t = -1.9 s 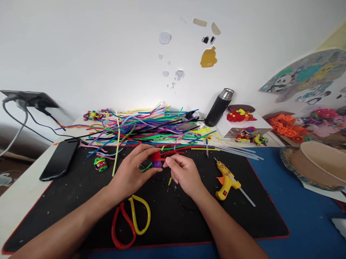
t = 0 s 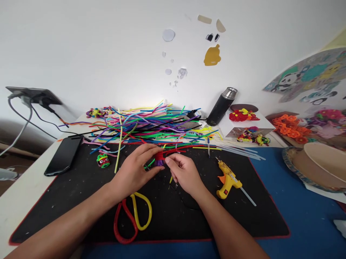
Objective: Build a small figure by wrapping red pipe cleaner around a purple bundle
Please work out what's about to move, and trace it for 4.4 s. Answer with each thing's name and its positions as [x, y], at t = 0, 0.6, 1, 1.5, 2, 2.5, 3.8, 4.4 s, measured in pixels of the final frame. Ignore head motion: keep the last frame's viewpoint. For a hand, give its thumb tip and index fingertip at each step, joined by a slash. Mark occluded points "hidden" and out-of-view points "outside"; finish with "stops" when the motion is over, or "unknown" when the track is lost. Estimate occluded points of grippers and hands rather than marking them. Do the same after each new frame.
right hand: [164, 158]/[165, 166] [166, 158]/[163, 166] [167, 155]/[165, 164] [166, 156]/[167, 165] [167, 157]/[162, 171] [165, 157]/[167, 168] [168, 155]/[169, 166] [171, 154]/[171, 166]

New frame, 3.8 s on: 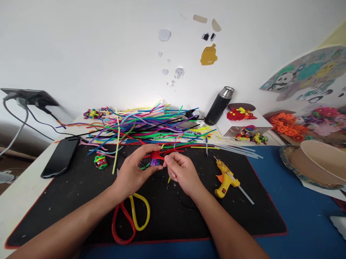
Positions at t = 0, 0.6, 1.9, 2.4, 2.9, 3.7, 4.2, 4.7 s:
red and purple pipe cleaner figure: [155, 159] [157, 161] [154, 159] [164, 159] [166, 156] [154, 167] stops
left hand: [160, 164]/[160, 150] [157, 163]/[165, 155] [162, 168]/[156, 149] [171, 167]/[166, 151] [170, 163]/[164, 147] [155, 176]/[157, 161] [156, 175]/[156, 161] [154, 172]/[155, 157]
right hand: [165, 155]/[167, 166] [168, 154]/[168, 166] [162, 157]/[164, 168] [161, 160]/[165, 169] [165, 159]/[167, 165] [156, 163]/[156, 172] [159, 165]/[158, 173] [158, 163]/[161, 173]

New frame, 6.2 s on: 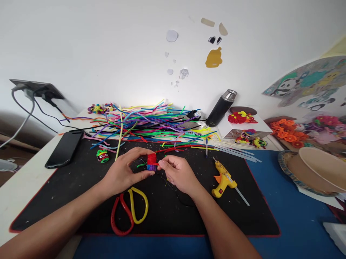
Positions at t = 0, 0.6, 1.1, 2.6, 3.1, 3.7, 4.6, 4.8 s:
red and purple pipe cleaner figure: [152, 163] [156, 162] [163, 159] [157, 165] [155, 166] [155, 160] stops
left hand: [153, 171]/[153, 155] [158, 174]/[155, 154] [158, 168]/[162, 151] [156, 170]/[159, 160] [160, 174]/[164, 158] [158, 169]/[160, 153] [158, 170]/[159, 153] [159, 172]/[159, 153]
right hand: [158, 160]/[160, 170] [160, 159]/[160, 170] [166, 155]/[167, 168] [157, 161]/[161, 173] [156, 162]/[159, 172] [160, 158]/[163, 169] stops

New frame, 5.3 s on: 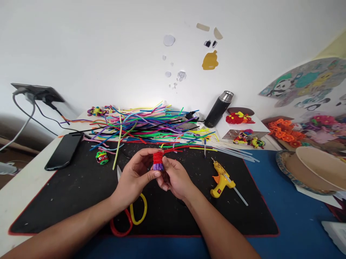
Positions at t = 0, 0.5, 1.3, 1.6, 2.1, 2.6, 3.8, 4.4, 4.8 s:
left hand: [161, 171]/[157, 153] [161, 170]/[162, 151] [160, 172]/[160, 154] [159, 173]/[160, 154] [158, 171]/[161, 157] [157, 171]/[160, 159] [161, 174]/[158, 155] [160, 165]/[162, 153] [160, 172]/[159, 163]
right hand: [163, 156]/[157, 171] [159, 157]/[162, 171] [157, 160]/[161, 172] [156, 161]/[163, 173] [157, 158]/[162, 172] [157, 158]/[162, 172] [160, 158]/[156, 172] [161, 158]/[167, 169] [153, 165]/[162, 173]

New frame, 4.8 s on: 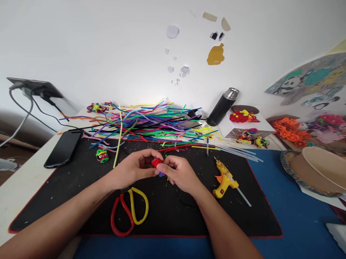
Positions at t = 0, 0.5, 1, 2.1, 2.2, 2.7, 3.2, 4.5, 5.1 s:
red and purple pipe cleaner figure: [158, 166] [154, 159] [154, 161] [153, 156] [151, 154] [156, 159] [154, 168] [145, 177] [148, 178]
yellow hot glue gun: [226, 178] [226, 178] [226, 178] [226, 178] [226, 178] [226, 178] [222, 176] [201, 182] [174, 179]
left hand: [162, 172]/[162, 163] [156, 163]/[153, 155] [157, 165]/[157, 158] [154, 159]/[157, 154] [155, 158]/[156, 152] [157, 165]/[158, 157] [155, 176]/[158, 167] [145, 190]/[151, 172] [147, 189]/[153, 175]
right hand: [155, 164]/[164, 172] [171, 149]/[166, 157] [161, 159]/[162, 162] [163, 157]/[161, 162] [165, 155]/[167, 161] [201, 183]/[205, 195] [214, 180]/[225, 189] [203, 185]/[206, 190] [185, 185]/[182, 178]

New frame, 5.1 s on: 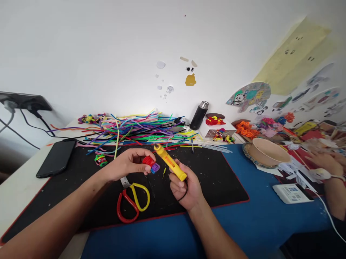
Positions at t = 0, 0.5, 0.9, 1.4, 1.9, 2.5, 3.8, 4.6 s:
red and purple pipe cleaner figure: [151, 164] [159, 170] [157, 172] [148, 153] [142, 143] stops
yellow hot glue gun: [170, 163] [169, 154] [169, 156] [175, 139] [176, 142] [174, 150] [172, 153] [172, 154]
left hand: [152, 170]/[154, 163] [160, 176]/[168, 160] [158, 178]/[168, 160] [151, 156]/[149, 152] [142, 145]/[143, 140] stops
right hand: [179, 164]/[176, 163] [174, 160]/[171, 160] [170, 161]/[163, 167] [171, 148]/[165, 147] [174, 149]/[165, 146] [170, 151]/[165, 163] [166, 153]/[165, 168] [165, 155]/[165, 169]

